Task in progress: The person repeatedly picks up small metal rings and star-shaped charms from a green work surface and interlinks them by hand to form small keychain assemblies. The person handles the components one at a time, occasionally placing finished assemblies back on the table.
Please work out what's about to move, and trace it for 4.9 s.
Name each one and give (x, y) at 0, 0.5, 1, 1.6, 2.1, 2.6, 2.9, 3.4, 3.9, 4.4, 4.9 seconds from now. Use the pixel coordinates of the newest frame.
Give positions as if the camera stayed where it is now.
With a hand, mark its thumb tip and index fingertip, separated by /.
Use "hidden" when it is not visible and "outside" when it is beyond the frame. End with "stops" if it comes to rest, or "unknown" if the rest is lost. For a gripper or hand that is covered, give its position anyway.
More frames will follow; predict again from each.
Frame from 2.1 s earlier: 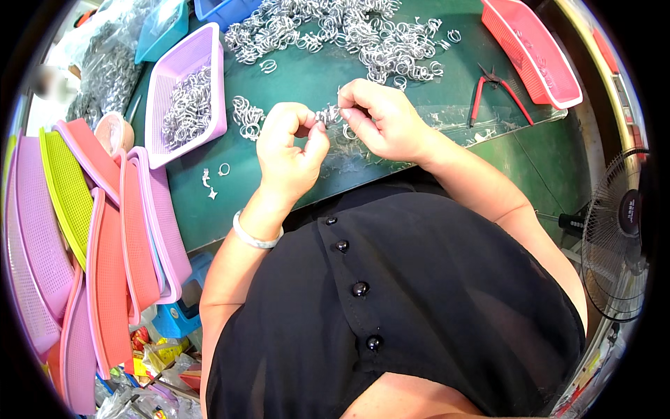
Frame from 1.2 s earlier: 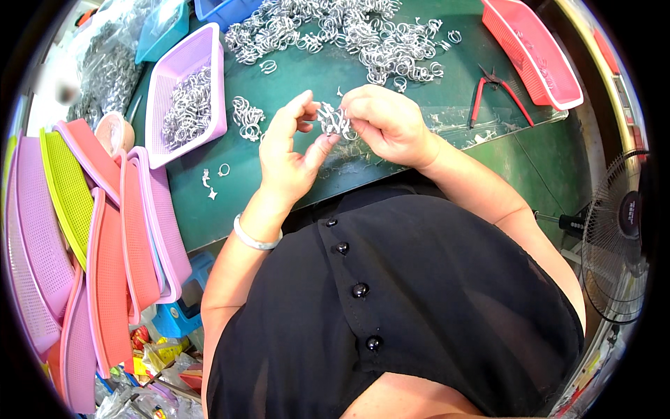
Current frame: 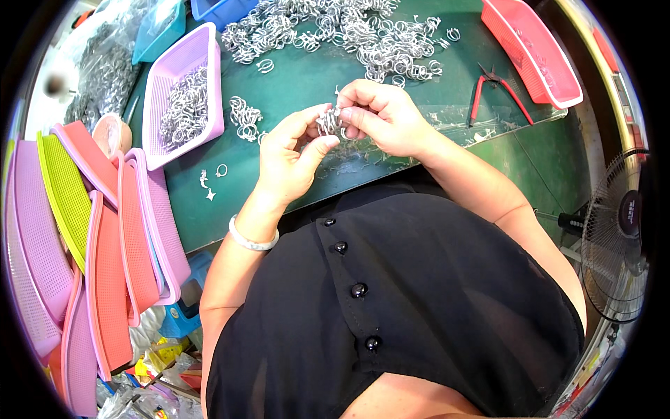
tangled bunch of silver rings: (330, 122) (328, 107) (324, 108) (322, 111) (324, 113) (321, 118) (321, 119) (319, 118) (313, 119) (318, 123) (300, 120)
left hand: (333, 141)/(329, 109) (324, 125)/(325, 103) (319, 123)/(315, 124) (319, 125)/(311, 129) (321, 130)/(315, 128) (320, 133)/(315, 130) (319, 132)/(316, 121) (307, 128)/(319, 110) (299, 127)/(320, 112) (297, 128)/(320, 116) (290, 122)/(312, 123)
right hand: (344, 112)/(341, 114) (343, 104)/(343, 110) (337, 103)/(341, 113) (334, 109)/(338, 120) (339, 115)/(343, 121) (340, 127)/(340, 121) (339, 130)/(338, 125) (334, 139)/(337, 132) (333, 139)/(337, 123) (331, 138)/(325, 109) (343, 122)/(333, 106)

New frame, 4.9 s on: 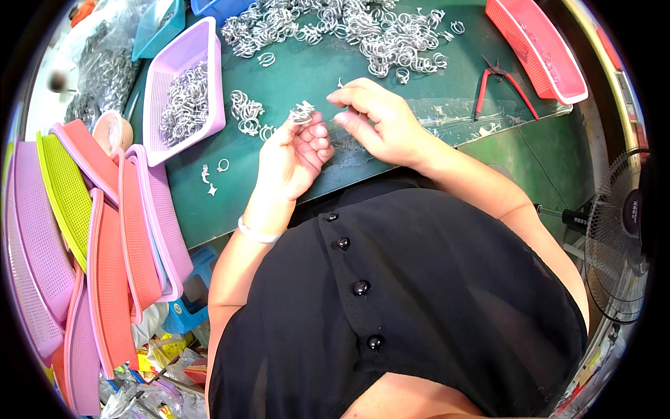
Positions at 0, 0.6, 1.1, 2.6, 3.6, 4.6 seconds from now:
tangled bunch of silver rings: (303, 113) (160, 94) hidden hidden hidden hidden
silver ring: (353, 124) (353, 124) (340, 129) hidden hidden hidden
tangled bunch of silver rings: hidden hidden hidden (346, 93) (285, 57) (350, 87)
left hand: (292, 115)/(315, 116) (155, 98)/(149, 92) (345, 142)/(337, 121) (320, 104)/(302, 73) (294, 77)/(284, 65) (351, 110)/(344, 74)
right hand: (347, 114)/(337, 98) (359, 136)/(359, 113) (352, 132)/(350, 121) (359, 98)/(363, 79) (380, 110)/(363, 80) (365, 82)/(357, 82)

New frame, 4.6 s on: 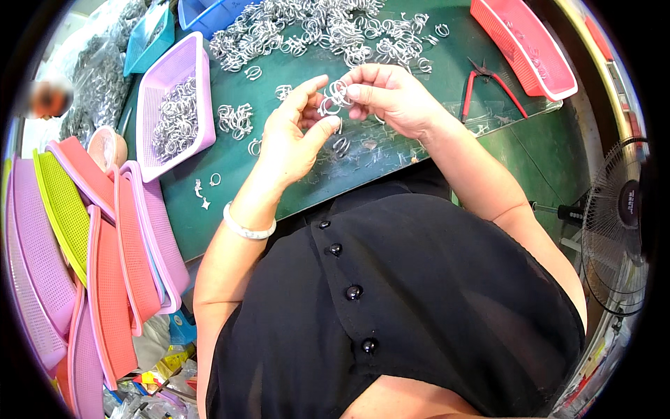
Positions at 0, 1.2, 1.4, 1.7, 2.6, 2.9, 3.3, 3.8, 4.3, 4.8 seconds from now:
tangled bunch of silver rings: (334, 97) (331, 107) (331, 108) (329, 107) (323, 111) (323, 112) (325, 110) (325, 112) (333, 115) (334, 117)
left hand: (336, 121)/(327, 85) (338, 123)/(333, 99) (336, 124)/(330, 104) (334, 123)/(329, 107) (329, 124)/(325, 113) (332, 124)/(325, 112) (332, 125)/(324, 112) (335, 124)/(324, 115) stops
right hand: (348, 92)/(341, 92) (340, 99)/(335, 97) (340, 100)/(335, 99) (339, 103)/(331, 102) (339, 103)/(335, 111) (340, 105)/(337, 116) (346, 108)/(343, 116) (341, 109)/(339, 118) (337, 109)/(339, 119) (341, 111)/(333, 117)

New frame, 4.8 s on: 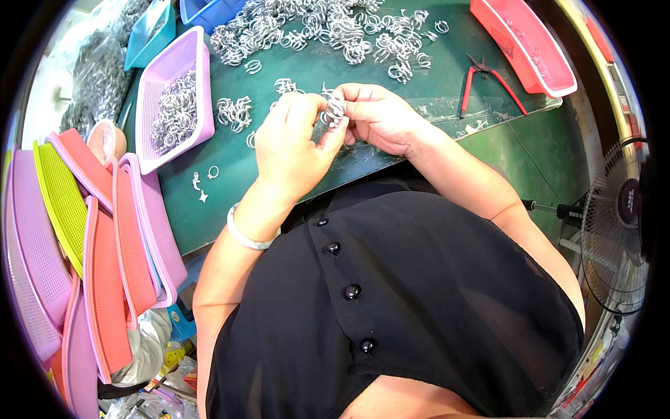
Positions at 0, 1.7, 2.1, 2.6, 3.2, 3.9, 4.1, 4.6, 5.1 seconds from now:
tangled bunch of silver rings: (333, 109) (315, 105) (312, 109) (171, 89) hidden hidden hidden hidden hidden
small bunch of silver rings: hidden hidden hidden (330, 117) (330, 116) (316, 109) (316, 114) (317, 118) (322, 116)
silver ring: hidden hidden hidden (380, 108) (382, 109) (358, 105) (351, 104) (342, 119) hidden
left hand: (339, 120)/(323, 111) (315, 118)/(317, 91) (315, 124)/(316, 97) (187, 89)/(175, 77) (335, 123)/(315, 108) (326, 120)/(312, 104) (324, 126)/(307, 107) (326, 131)/(303, 114) (321, 134)/(301, 108)
right hand: (339, 103)/(332, 110) (335, 112)/(334, 111) (335, 115)/(334, 113) (386, 82)/(380, 70) (392, 115)/(376, 101) (364, 104)/(355, 98) (360, 104)/(350, 100) (341, 119)/(327, 108) (329, 125)/(324, 109)

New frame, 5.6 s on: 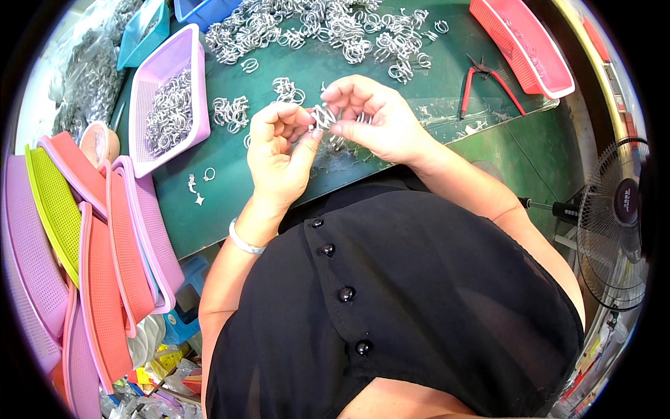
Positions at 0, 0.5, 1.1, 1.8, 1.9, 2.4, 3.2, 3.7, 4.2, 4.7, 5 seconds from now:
silver multi-band ring: hidden hidden hidden hidden hidden hidden (336, 138) (326, 124) (315, 122) hidden hidden
left hand: (319, 137)/(295, 109) (313, 134)/(313, 116) (323, 139)/(310, 99) (301, 117)/(319, 103) (296, 115)/(318, 103) (291, 112)/(321, 106) (169, 90)/(154, 76) (334, 142)/(319, 118) (324, 134)/(310, 116) (172, 93)/(149, 88) (237, 99)/(224, 81)
right hand: (333, 129)/(325, 102) (332, 134)/(320, 108) (336, 132)/(325, 95) (340, 124)/(326, 86) (343, 115)/(330, 85) (351, 97)/(331, 78) (349, 140)/(336, 129) (338, 137)/(327, 127) (342, 125)/(329, 112) (371, 68)/(359, 45) (367, 70)/(362, 65)

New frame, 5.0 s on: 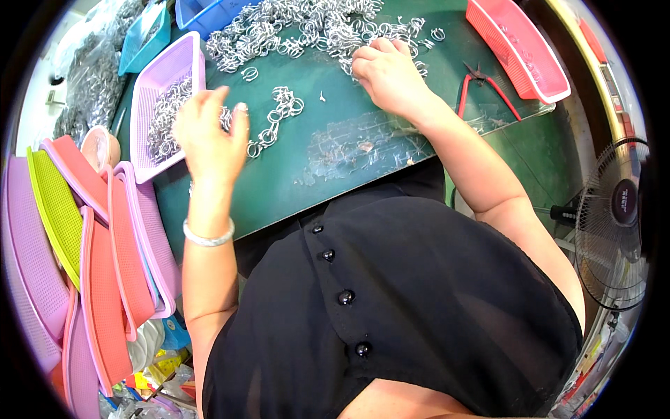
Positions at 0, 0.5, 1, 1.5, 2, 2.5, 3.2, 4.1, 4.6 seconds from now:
silver ring: hidden (350, 110) (332, 114) (322, 114) (197, 86) hidden hidden hidden hidden
tangled bunch of silver rings: hidden hidden hidden (338, 70) (349, 80) (338, 107) (320, 113) (318, 114) (313, 116)
left hand: (238, 107)/(224, 89) (339, 136)/(329, 104) (337, 131)/(330, 108) (328, 130)/(320, 111) (212, 90)/(195, 80) (328, 126)/(314, 94) (314, 120)/(323, 106) (314, 121)/(312, 111) (316, 121)/(310, 109)
right hand: (365, 78)/(360, 73) (357, 117)/(355, 113) (350, 104)/(339, 97) (359, 89)/(347, 74) (363, 86)/(351, 67) (345, 110)/(336, 98) (342, 112)/(330, 102) (339, 123)/(335, 111) (333, 121)/(323, 107)

